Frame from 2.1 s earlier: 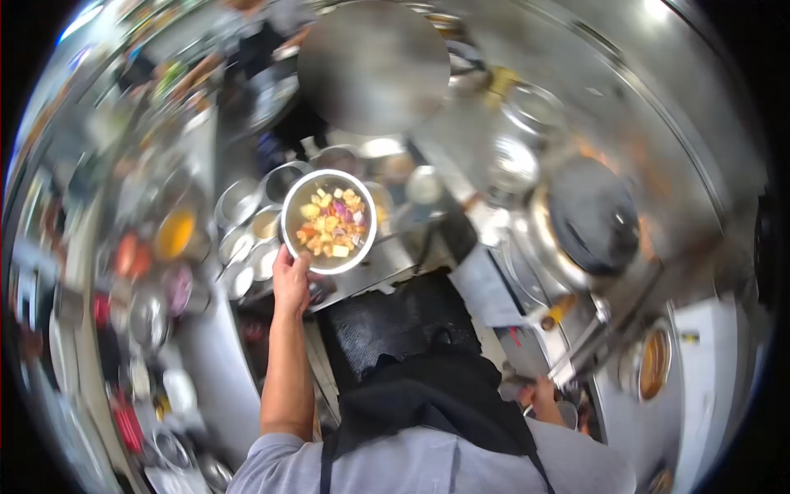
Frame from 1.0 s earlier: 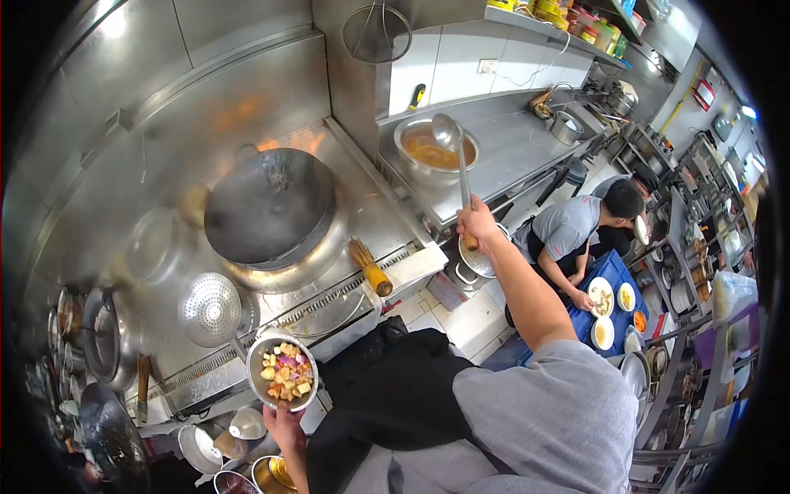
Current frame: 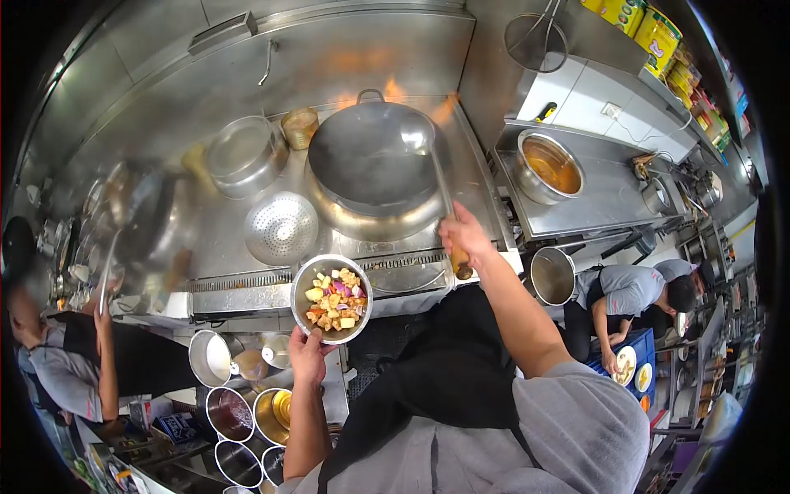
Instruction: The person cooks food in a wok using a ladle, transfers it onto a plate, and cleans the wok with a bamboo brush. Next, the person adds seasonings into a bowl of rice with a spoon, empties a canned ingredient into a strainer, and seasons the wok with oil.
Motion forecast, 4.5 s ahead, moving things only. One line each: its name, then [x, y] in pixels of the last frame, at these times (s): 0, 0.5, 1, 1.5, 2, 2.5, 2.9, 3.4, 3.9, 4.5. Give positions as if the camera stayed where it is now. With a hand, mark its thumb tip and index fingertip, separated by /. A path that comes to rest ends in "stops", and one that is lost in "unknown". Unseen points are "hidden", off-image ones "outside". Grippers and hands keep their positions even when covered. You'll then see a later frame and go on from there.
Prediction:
steel mixing bowl: [331, 299] [351, 261] [355, 307] [323, 444] [332, 459] [315, 464] [291, 465] [214, 422] [287, 186] [362, 138]
long steel ladle with wooden handle: [441, 185] [426, 179] [454, 158] [293, 352] [265, 426] [260, 448] [253, 439] [245, 409] [407, 174] [453, 192]
left hand: [318, 329]/[316, 318] [342, 290]/[340, 284] [356, 338]/[348, 332] [342, 464]/[328, 460] [347, 477]/[337, 473] [333, 480]/[323, 477] [313, 480]/[305, 477] [229, 438]/[223, 436] [277, 213]/[272, 209] [350, 156]/[347, 148]
right hand: [449, 220]/[449, 204] [426, 222]/[434, 197] [499, 207]/[488, 182] [403, 349]/[376, 341] [307, 418]/[277, 408] [283, 437]/[268, 431] [285, 434]/[264, 424] [331, 388]/[295, 387] [459, 213]/[438, 185] [496, 255]/[490, 226]

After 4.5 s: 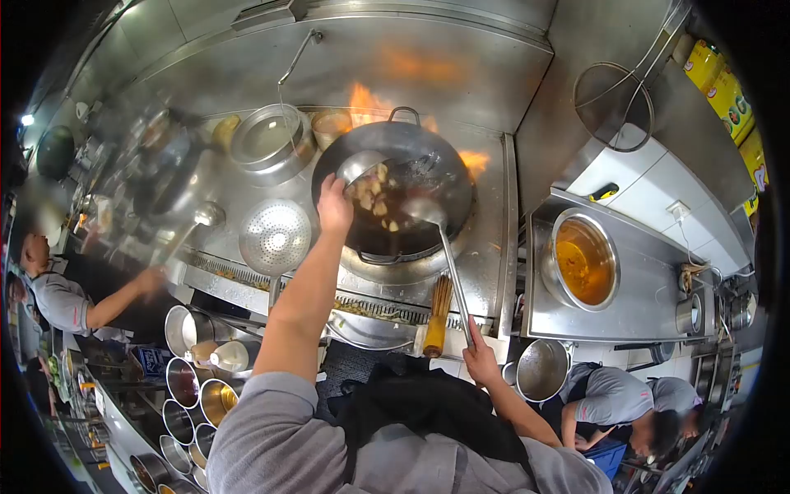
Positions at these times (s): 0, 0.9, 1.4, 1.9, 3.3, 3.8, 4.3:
steel mixing bowl: [363, 177] [268, 264] [202, 393] [299, 218] outside hidden hidden
long steel ladle with wooden handle: [451, 266] [420, 215] [413, 251] [453, 254] [405, 241] [314, 174] [324, 136]
left hand: [344, 194]/[342, 184] [272, 295]/[265, 287] [219, 422]/[208, 411] [291, 264]/[289, 265] outside outside/[239, 490] [260, 346]/[261, 333]
right hand: [469, 351]/[476, 318] [455, 281]/[452, 243] [444, 306]/[442, 272] [493, 337]/[494, 305] [399, 260]/[399, 264] [327, 214]/[331, 192] [329, 160]/[327, 150]

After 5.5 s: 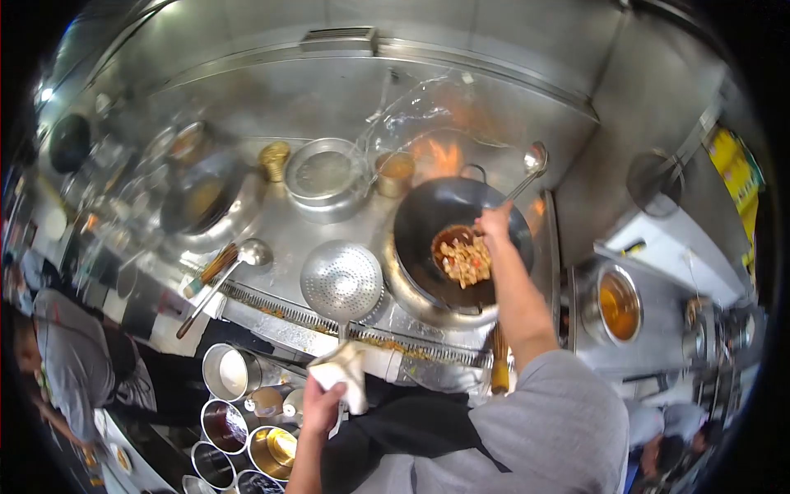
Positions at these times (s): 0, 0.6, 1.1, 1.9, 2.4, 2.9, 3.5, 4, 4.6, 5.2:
long steel ladle with wooden handle: [518, 189] [432, 328] [257, 395] [255, 395] [262, 398] [490, 326] [524, 299] [527, 284] [513, 304] [475, 226]
white folded cloth: [342, 375] [207, 435] [250, 420] [254, 397] [244, 432] [265, 433] [452, 343] [465, 320] [445, 336] [418, 344]
left hand: [340, 386]/[327, 366] [194, 439]/[201, 424] [240, 416]/[245, 413] [245, 393]/[250, 393] [236, 427]/[242, 424] [264, 435]/[260, 426] [447, 325]/[451, 326] [474, 313]/[473, 312] [455, 329]/[455, 329] [411, 327]/[426, 331]
right hand: [484, 212]/[508, 197] [448, 401]/[446, 377] [320, 415]/[293, 389] [306, 394]/[265, 384] [320, 421]/[300, 393] [522, 394]/[516, 348] [554, 343]/[546, 309] [562, 336]/[547, 306] [553, 363]/[544, 330] [500, 294]/[496, 258]

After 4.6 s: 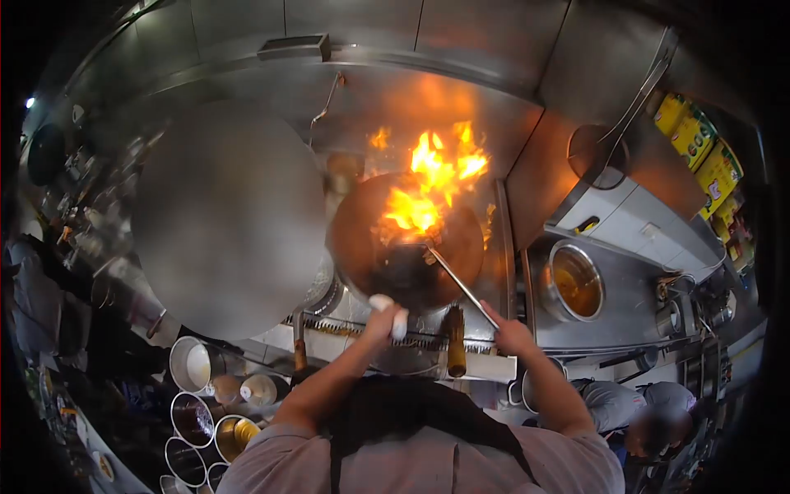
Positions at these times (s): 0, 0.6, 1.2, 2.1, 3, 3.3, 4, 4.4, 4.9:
long steel ladle with wooden handle: [454, 279] [407, 205] [262, 194] [217, 335] [196, 364] [200, 347] [436, 254] [454, 255] [469, 257]
white folded cloth: [391, 316] [363, 325] [252, 433] [194, 418] [202, 399] [188, 411] [338, 309] [393, 294] [400, 329]
left hand: [399, 307]/[400, 308] [356, 306]/[372, 311] [241, 425]/[246, 420] [186, 410]/[195, 408] [195, 391]/[202, 394] [181, 403]/[187, 401] [329, 291]/[340, 300] [381, 272]/[397, 281] [407, 316]/[408, 316]
right hand: [503, 337]/[489, 304] [437, 267]/[429, 233] [265, 198]/[268, 198] [275, 349]/[250, 328] [228, 361]/[211, 349] [243, 361]/[238, 344] [463, 326]/[456, 284] [485, 316]/[476, 280] [515, 315]/[495, 282]

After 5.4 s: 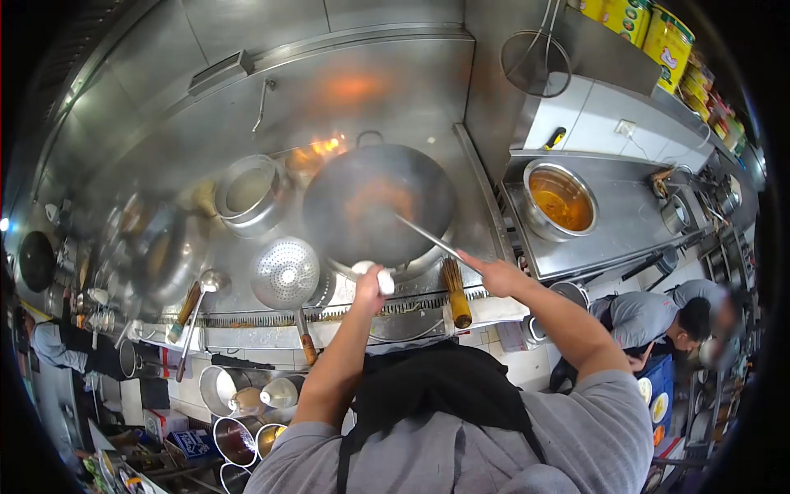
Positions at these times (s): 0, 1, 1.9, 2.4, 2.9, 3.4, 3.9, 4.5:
long steel ladle with wooden handle: [426, 236] [447, 264] [572, 240] [454, 252] [456, 222] [426, 220] [352, 271] [411, 256]
black wok: [379, 207] [380, 229] [378, 204] [378, 237] [377, 236] [364, 229] [370, 232] [376, 198]
white folded cloth: [377, 278] [370, 286] [366, 265] [382, 291] [353, 302] [318, 280] [339, 303] [345, 294]
left hand: [381, 268]/[383, 269] [367, 263]/[372, 264] [369, 252]/[370, 253] [377, 266]/[380, 265] [357, 290]/[360, 290] [326, 280]/[329, 279] [339, 286]/[341, 288] [354, 291]/[347, 284]
right hand: [490, 281]/[462, 254] [523, 302]/[493, 268] [562, 283]/[576, 257] [509, 320]/[499, 284] [495, 302]/[491, 259] [462, 305]/[458, 259] [374, 278]/[372, 283] [442, 274]/[442, 274]

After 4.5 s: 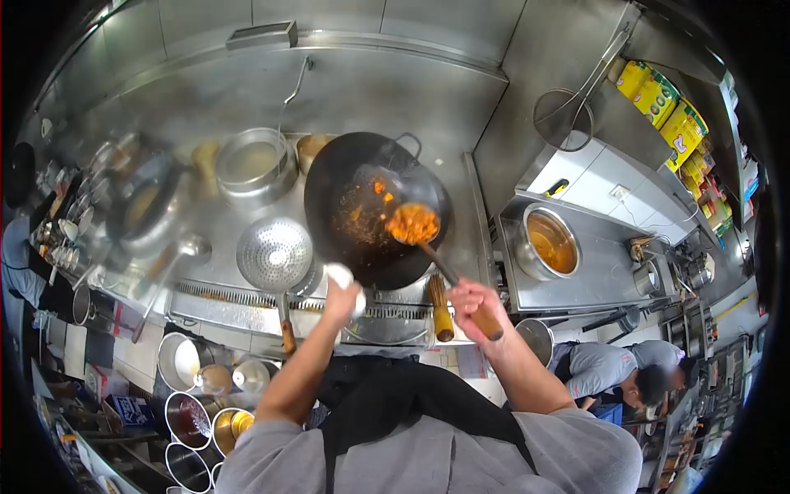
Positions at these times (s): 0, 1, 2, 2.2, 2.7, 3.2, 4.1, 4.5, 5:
long steel ladle with wooden handle: [437, 259] [429, 254] [422, 241] [421, 253] [413, 261] [410, 255] [417, 256] [414, 258] [489, 370]
white folded cloth: [346, 287] [318, 317] [322, 330] stops
left hand: [356, 285]/[349, 277] [328, 312]/[313, 298] [334, 458]/[318, 464] outside outside outside outside outside outside
right hand: [462, 281]/[462, 281] [460, 269]/[467, 277] [446, 249]/[455, 256] [438, 260]/[443, 267] [427, 274]/[431, 279] [432, 272]/[439, 275] [434, 273]/[432, 278] [440, 271]/[443, 287] [351, 400]/[329, 425]

